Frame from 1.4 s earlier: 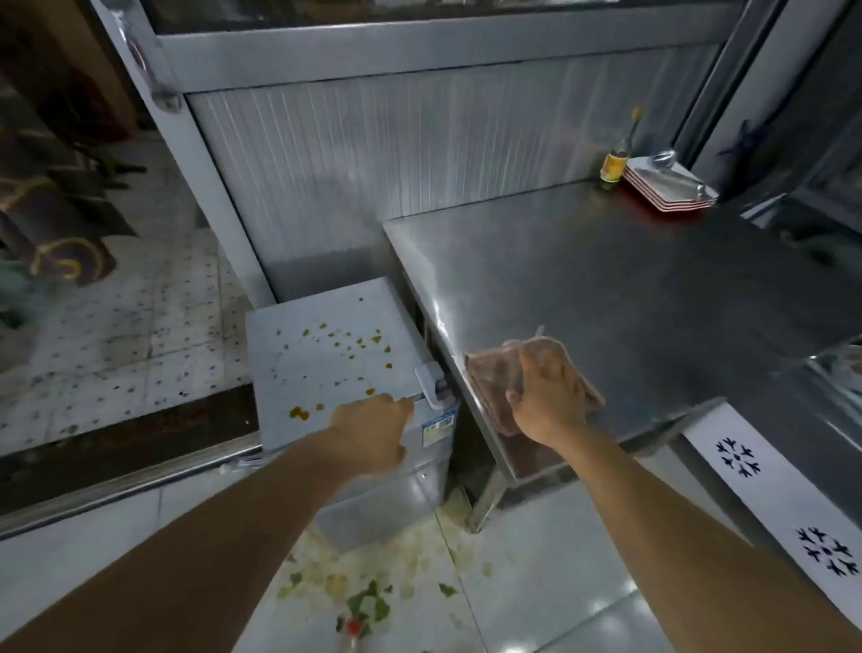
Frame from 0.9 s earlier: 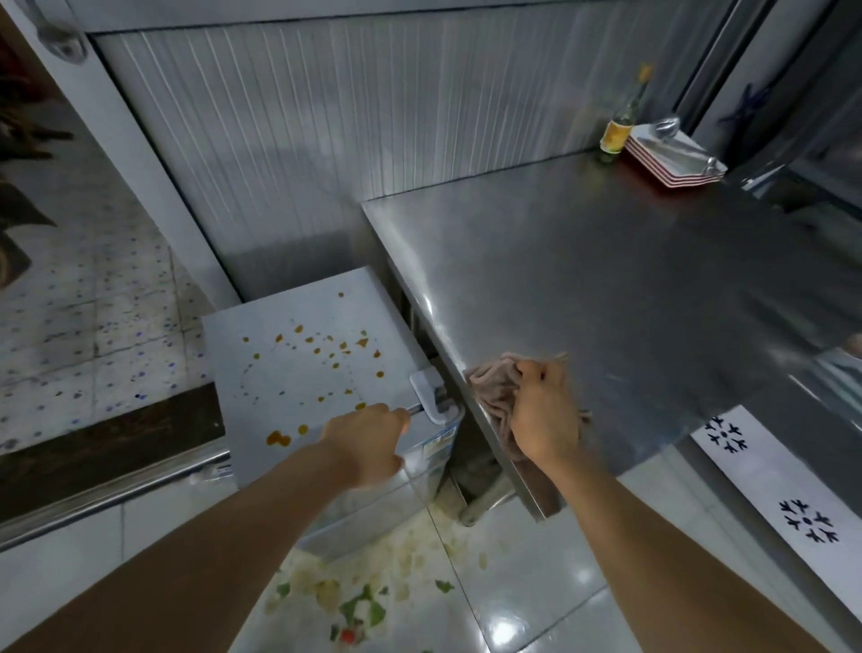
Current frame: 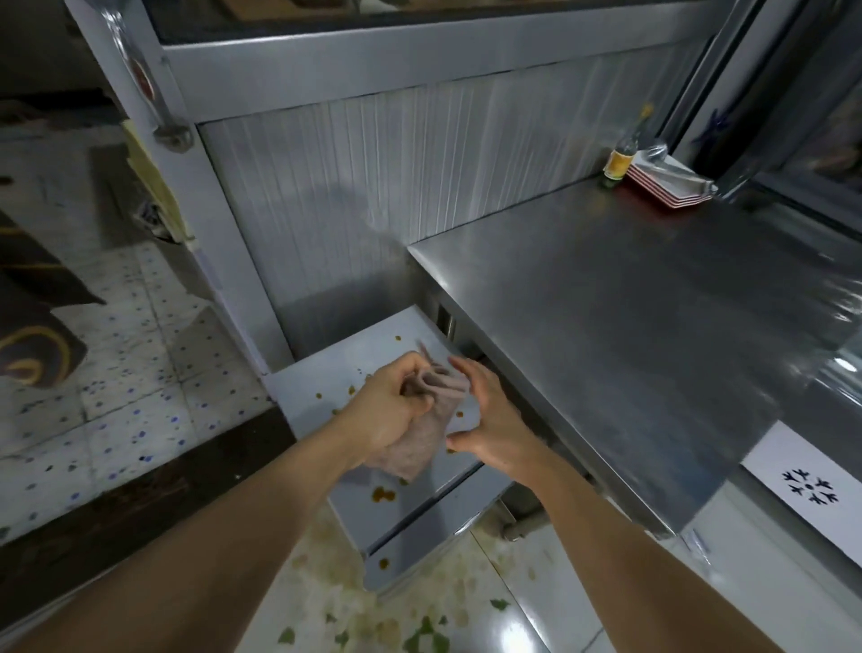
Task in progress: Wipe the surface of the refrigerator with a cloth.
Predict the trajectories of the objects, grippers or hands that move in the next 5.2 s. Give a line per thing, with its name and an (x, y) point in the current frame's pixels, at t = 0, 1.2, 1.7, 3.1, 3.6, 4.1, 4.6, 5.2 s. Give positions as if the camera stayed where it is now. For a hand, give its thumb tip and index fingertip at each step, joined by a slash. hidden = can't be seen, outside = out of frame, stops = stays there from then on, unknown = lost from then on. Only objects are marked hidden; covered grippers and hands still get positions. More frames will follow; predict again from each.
brownish-pink cloth: (420, 420) (455, 400) (413, 340) (386, 346) (307, 387) (409, 357) (436, 358) (466, 401)
left hand: (431, 393)/(438, 389) (374, 366)/(379, 337) (349, 363)/(362, 339) (287, 389)/(298, 360) (252, 393)/(258, 368) (302, 398)/(321, 365) (340, 390)/(362, 366) (319, 405)/(338, 377)
right hand: (439, 440)/(450, 358) (434, 409)/(431, 381) (392, 337)/(397, 310) (359, 337)/(365, 328) (278, 417)/(264, 385) (387, 354)/(397, 325) (416, 346)/(427, 323) (445, 403)/(463, 374)

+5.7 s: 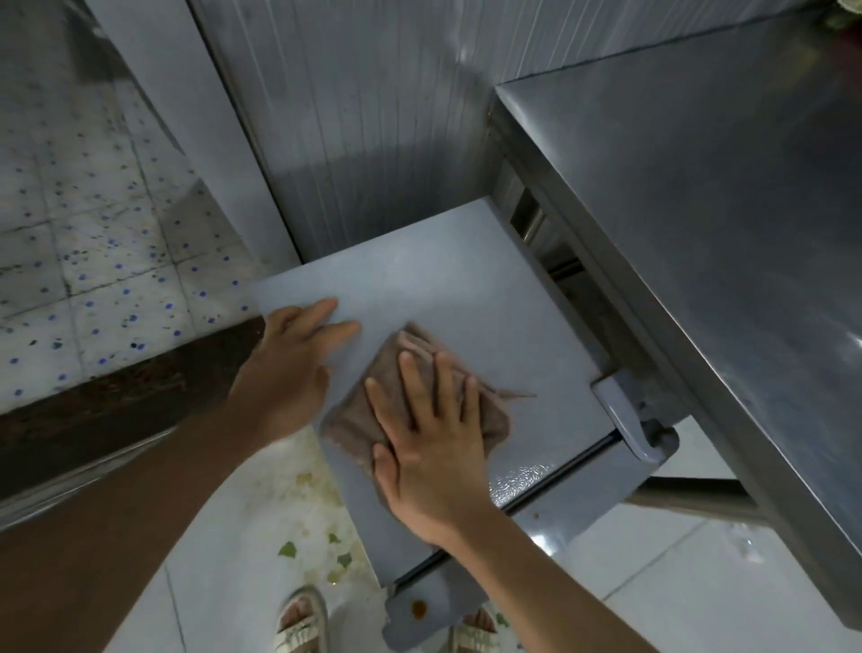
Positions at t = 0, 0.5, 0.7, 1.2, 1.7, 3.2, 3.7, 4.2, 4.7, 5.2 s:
brownish-pink cloth: (415, 404) (473, 387) (385, 394) (379, 461) (538, 373) (604, 412) (566, 454) (406, 531) (384, 476) (528, 505)
left hand: (316, 363)/(353, 316) (299, 384)/(331, 336) (250, 379)/(281, 324) (253, 389)/(285, 341) (371, 417)/(407, 370) (386, 511)/(409, 458) (374, 532)/(389, 478) (284, 543)/(307, 487) (259, 555)/(278, 495) (367, 596)/(393, 533)
right hand: (375, 440)/(376, 384) (432, 398)/(458, 345) (337, 405)/(361, 353) (357, 531)/(320, 453) (503, 364)/(531, 319) (574, 424)/(578, 373) (540, 469)/(550, 408) (359, 558)/(360, 483) (340, 511)/(327, 439) (507, 534)/(507, 468)

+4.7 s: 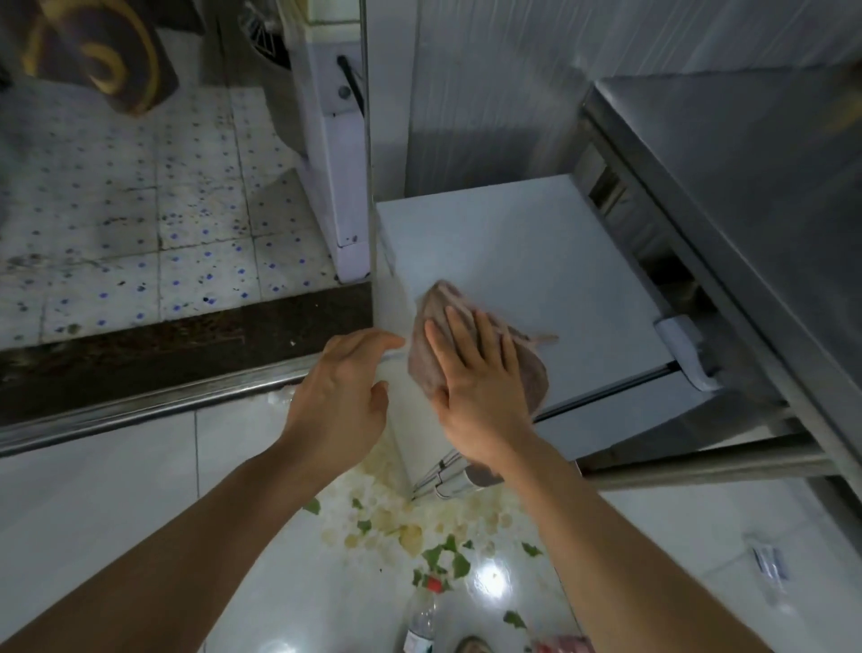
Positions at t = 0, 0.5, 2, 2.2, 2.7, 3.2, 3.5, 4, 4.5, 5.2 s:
brownish-pink cloth: (474, 357) (598, 396) (632, 422) (640, 426) (682, 406) (661, 421) (569, 454) (620, 441) (518, 464) (509, 473)
left hand: (376, 382)/(400, 336) (460, 431)/(488, 384) (494, 504)/(492, 456) (560, 487)/(567, 450) (562, 475)/(562, 441) (517, 490)/(533, 456) (487, 492)/(511, 458) (459, 497)/(501, 490) (422, 521)/(443, 517) (441, 523)/(470, 514)
right hand: (432, 381)/(431, 318) (580, 413)/(579, 370) (618, 438)/(623, 386) (632, 434)/(644, 389) (684, 400)/(743, 388) (640, 423)/(691, 397) (527, 461)/(567, 450) (590, 442)/(645, 424) (479, 474)/(479, 460) (484, 478)/(479, 479)

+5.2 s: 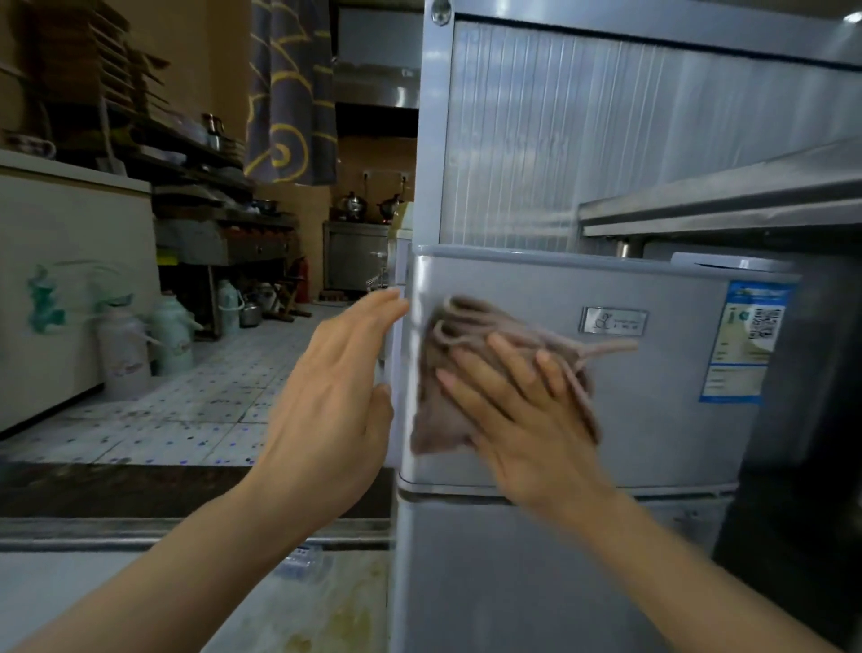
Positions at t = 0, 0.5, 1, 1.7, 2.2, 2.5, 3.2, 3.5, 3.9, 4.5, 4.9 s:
brownish-pink cloth: (496, 377) (581, 388) (730, 431) (675, 467) (604, 485) (706, 497) (461, 497) (525, 511) (565, 506) (706, 522) (685, 590)
left hand: (376, 384)/(410, 297) (469, 427)/(484, 340) (504, 461)/(531, 383) (451, 485)/(463, 418) (424, 526)/(431, 450) (410, 547)/(422, 458) (367, 562)/(370, 466) (361, 566)/(367, 475) (428, 575)/(445, 485) (483, 535)/(518, 474) (512, 542)/(548, 481)
right hand: (465, 414)/(446, 354) (543, 421)/(550, 359) (710, 426)/(773, 386) (638, 466)/(683, 417) (545, 485)/(590, 432) (695, 493)/(737, 458) (425, 527)/(402, 488) (470, 522)/(469, 490) (515, 526)/(524, 488) (695, 506)/(717, 484) (652, 589)/(710, 553)

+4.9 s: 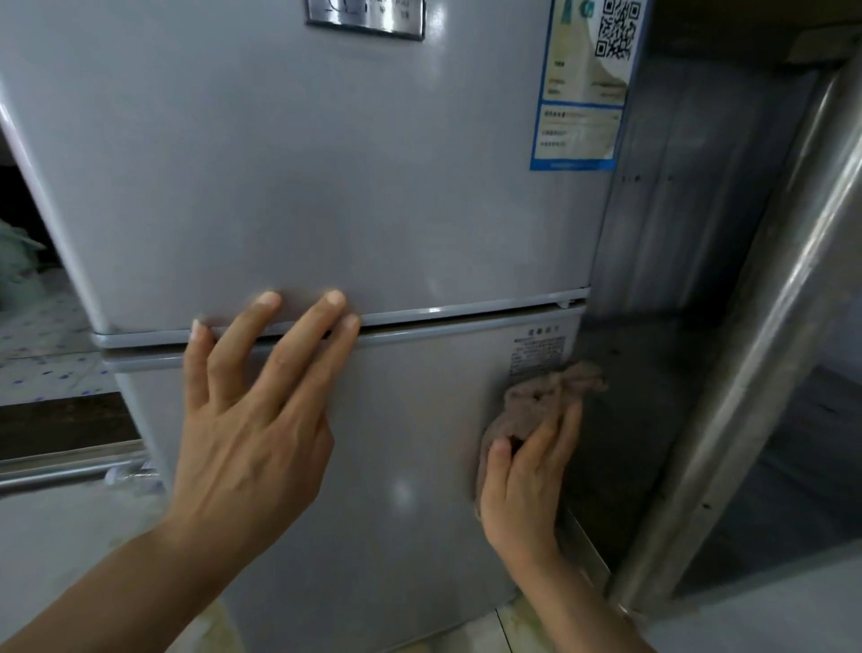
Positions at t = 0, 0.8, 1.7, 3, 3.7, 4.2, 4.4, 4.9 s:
brownish-pink cloth: (532, 417) (501, 427) (317, 440) (296, 447) (356, 613) outside outside outside
left hand: (304, 397)/(337, 310) (286, 472)/(326, 379) (161, 573)/(157, 458) (166, 650)/(139, 525) (269, 640)/(235, 588) outside/(277, 652) (251, 645)/(284, 631) (261, 617)/(236, 578)
right hand: (501, 424)/(559, 374) (428, 455)/(458, 388) (267, 478)/(227, 432) (277, 475)/(224, 434) (378, 608)/(316, 551) outside/(312, 603) outside outside/(385, 639)

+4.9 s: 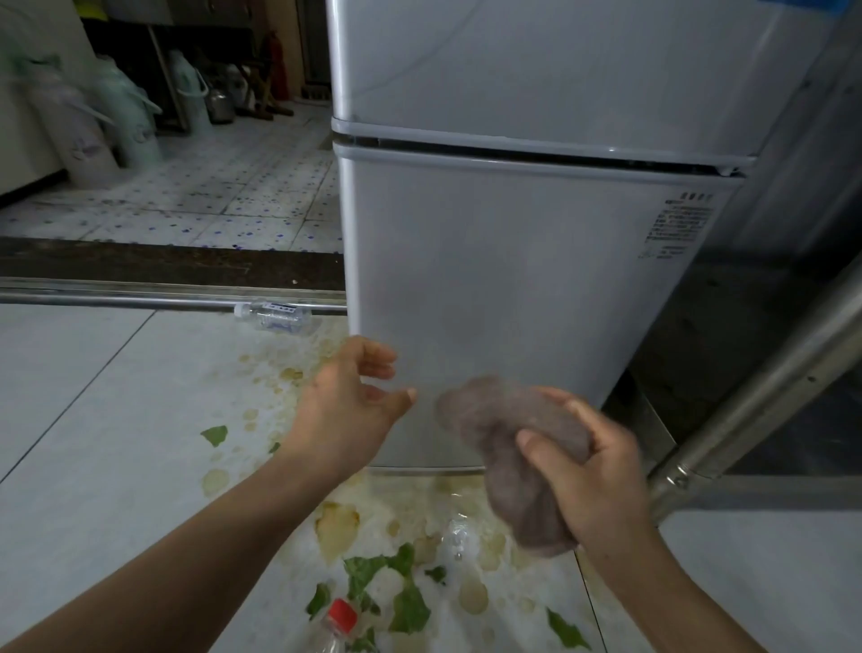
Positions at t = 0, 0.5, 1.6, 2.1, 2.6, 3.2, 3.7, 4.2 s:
brownish-pink cloth: (519, 451) (434, 340) (571, 351) (630, 338) (592, 409) (525, 424) (462, 434) (412, 429)
left hand: (413, 381)/(395, 353) (383, 340)/(350, 291) (389, 344)/(353, 308) (387, 347)/(346, 315) (387, 344)/(347, 317) (373, 373)/(356, 366) (374, 371)/(355, 365) (332, 417)/(353, 383)
right hand: (514, 425)/(519, 402) (422, 359)/(411, 354) (564, 357)/(572, 341) (618, 333)/(653, 315) (594, 401)/(625, 391) (501, 441)/(508, 418) (469, 454)/(433, 441) (421, 451)/(383, 442)

